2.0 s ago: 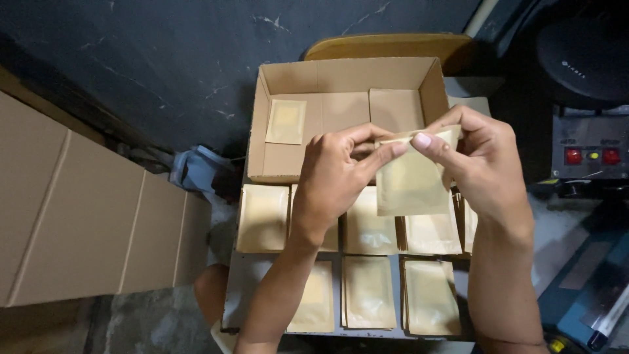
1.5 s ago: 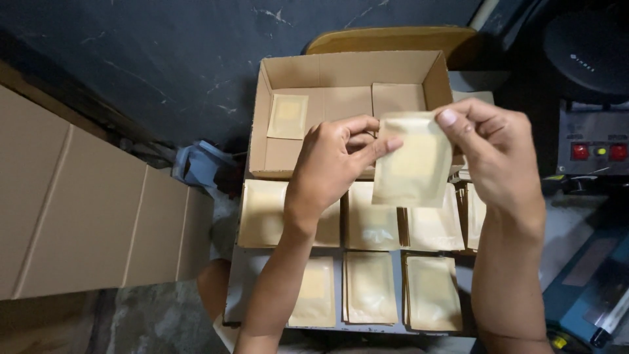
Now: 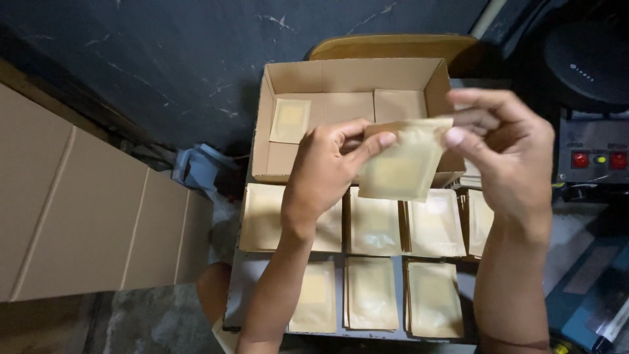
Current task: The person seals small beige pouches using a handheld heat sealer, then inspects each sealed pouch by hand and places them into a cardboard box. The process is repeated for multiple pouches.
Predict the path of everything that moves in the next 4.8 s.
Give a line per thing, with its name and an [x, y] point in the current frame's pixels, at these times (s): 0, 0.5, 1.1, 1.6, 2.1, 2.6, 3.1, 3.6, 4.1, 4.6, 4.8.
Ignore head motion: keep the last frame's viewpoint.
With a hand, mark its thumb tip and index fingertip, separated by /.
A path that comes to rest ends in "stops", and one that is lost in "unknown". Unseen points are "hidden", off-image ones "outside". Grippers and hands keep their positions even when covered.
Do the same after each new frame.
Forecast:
beige pouch: [403, 160] [403, 179] [387, 158] [402, 174] [419, 190] [411, 189] [403, 185] [426, 180] [389, 234] [343, 283] [325, 321]
left hand: [393, 143]/[394, 143] [398, 143]/[374, 166] [384, 122]/[366, 144] [406, 148]/[402, 146] [432, 172]/[418, 166] [419, 158]/[406, 163] [398, 157]/[392, 157] [397, 206]/[386, 180] [349, 235]/[349, 232] [271, 279]/[292, 254] [266, 291]/[271, 288]
right hand: [442, 134]/[452, 98] [429, 138]/[423, 148] [435, 141]/[427, 155] [430, 158]/[432, 165] [429, 143]/[454, 174] [419, 151]/[426, 166] [433, 147]/[442, 149] [437, 176]/[452, 133] [405, 215]/[405, 196] [352, 289]/[364, 281] [353, 301]/[343, 323]

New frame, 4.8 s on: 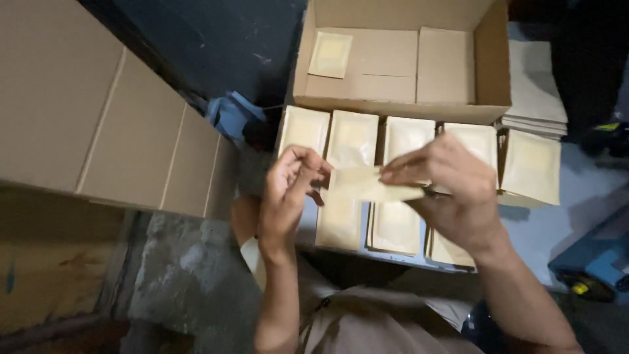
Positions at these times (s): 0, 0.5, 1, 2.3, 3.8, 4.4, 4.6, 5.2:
beige pouch: [371, 185] [348, 240] [381, 238] [395, 215] [399, 220] stops
beige pouch: [330, 54] [330, 54] [330, 54] [330, 54] [330, 54] [324, 56] [328, 51] [386, 26]
left hand: [318, 157]/[319, 163] [333, 222]/[316, 203] [367, 223]/[355, 211] [383, 213]/[381, 195] [326, 92]/[325, 82] [325, 94]/[320, 89] [326, 95]/[322, 88] [354, 70]/[334, 47]
right hand: [398, 172]/[390, 181] [355, 244]/[357, 249] [390, 243]/[390, 232] [400, 222]/[401, 210] [361, 59]/[357, 50] [327, 74]/[328, 51] [326, 59]/[337, 56] [423, 4]/[426, 20]

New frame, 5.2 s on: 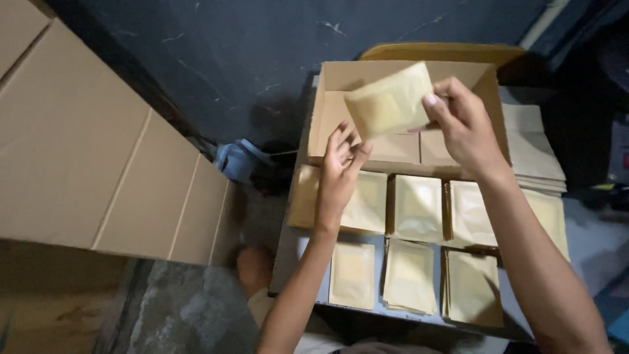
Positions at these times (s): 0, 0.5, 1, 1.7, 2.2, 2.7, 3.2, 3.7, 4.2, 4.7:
beige pouch: [390, 101] [466, 163] [497, 196] [563, 235] outside outside outside outside outside outside
blue heat sealer with hinged lever: [617, 300] [617, 300] [617, 300] [617, 300] [617, 300] [617, 300] outside outside outside outside
left hand: [367, 146]/[346, 122] [433, 174]/[412, 188] [463, 204]/[438, 217] [528, 230]/[522, 231] [627, 260]/[605, 249] outside outside outside outside outside
right hand: [426, 96]/[429, 108] [495, 185]/[499, 155] [518, 219]/[521, 194] [587, 267]/[588, 256] outside outside outside outside outside outside

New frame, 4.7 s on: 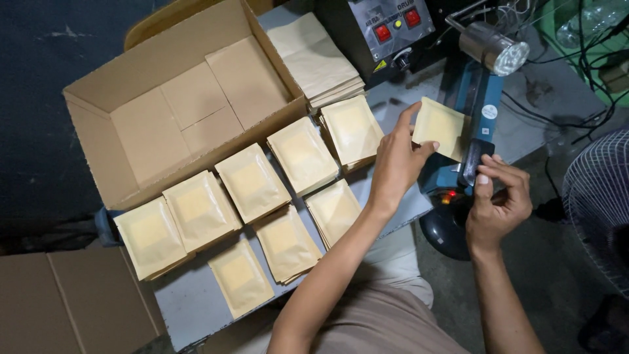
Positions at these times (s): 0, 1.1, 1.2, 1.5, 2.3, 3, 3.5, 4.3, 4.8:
beige pouch: [441, 129] [443, 119] [442, 120] [441, 118] [447, 120] [449, 127] [450, 130] [449, 130] [444, 171]
left hand: [437, 145]/[421, 103] [421, 146]/[430, 103] [421, 147]/[433, 112] [417, 143]/[432, 112] [416, 149]/[438, 107] [423, 137]/[446, 113] [432, 146]/[450, 130] [427, 146]/[446, 134] [424, 173]/[424, 162]
right hand: [486, 172]/[484, 168] [486, 168]/[483, 165] [485, 167]/[482, 164] [484, 166]/[482, 163] [484, 165]/[482, 166] [491, 169]/[488, 169] [490, 171]/[486, 171] [497, 165]/[493, 167] [536, 141]/[532, 135]

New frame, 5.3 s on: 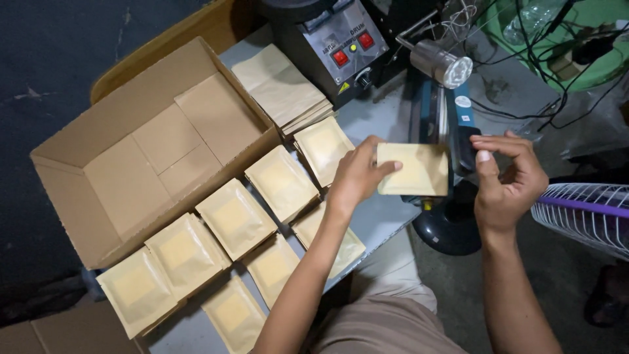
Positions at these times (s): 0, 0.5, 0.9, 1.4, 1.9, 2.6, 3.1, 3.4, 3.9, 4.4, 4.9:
beige pouch: [413, 169] [416, 134] [416, 132] [414, 131] [416, 128] [415, 127] [412, 127] stops
left hand: [399, 164]/[385, 152] [401, 128]/[391, 105] [407, 126]/[389, 97] [389, 132]/[380, 106] [391, 138]/[384, 106] [388, 141]/[386, 106] [390, 143]/[384, 112] [396, 146]/[391, 117] [402, 145]/[400, 123] [402, 146]/[400, 126] [401, 150]/[400, 130]
right hand: [484, 147]/[480, 146] [466, 168]/[462, 163] [461, 173]/[458, 170] stops

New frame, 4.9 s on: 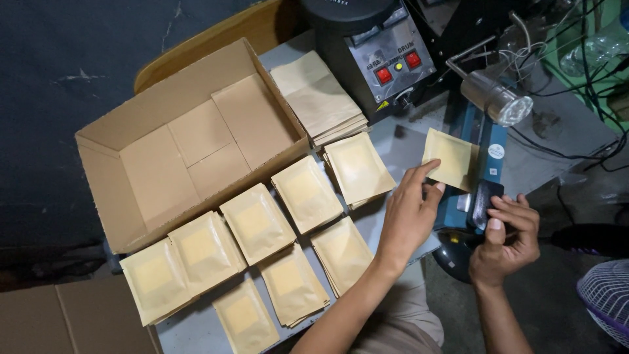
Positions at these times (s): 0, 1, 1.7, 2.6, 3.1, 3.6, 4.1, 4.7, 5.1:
beige pouch: [450, 159] [446, 165] [434, 177] [321, 210] [291, 222] [212, 221] [158, 202] [168, 203] [158, 208]
blue heat sealer with hinged lever: [486, 164] [482, 171] [471, 182] [427, 203] stops
left hand: [439, 184]/[440, 163] [437, 195]/[439, 170] [428, 209]/[427, 180] [300, 239]/[294, 227] [275, 262]/[249, 245] [151, 233]/[191, 239] [134, 203]/[127, 210] [135, 196]/[147, 199] [129, 185]/[140, 189]
right hand: [498, 217]/[495, 214] [497, 223]/[493, 217] [492, 228]/[490, 223] [389, 239]/[400, 206] [332, 172]/[330, 196] [235, 149]/[252, 178] [159, 165]/[147, 135] [177, 184]/[160, 146] [179, 175]/[149, 141]

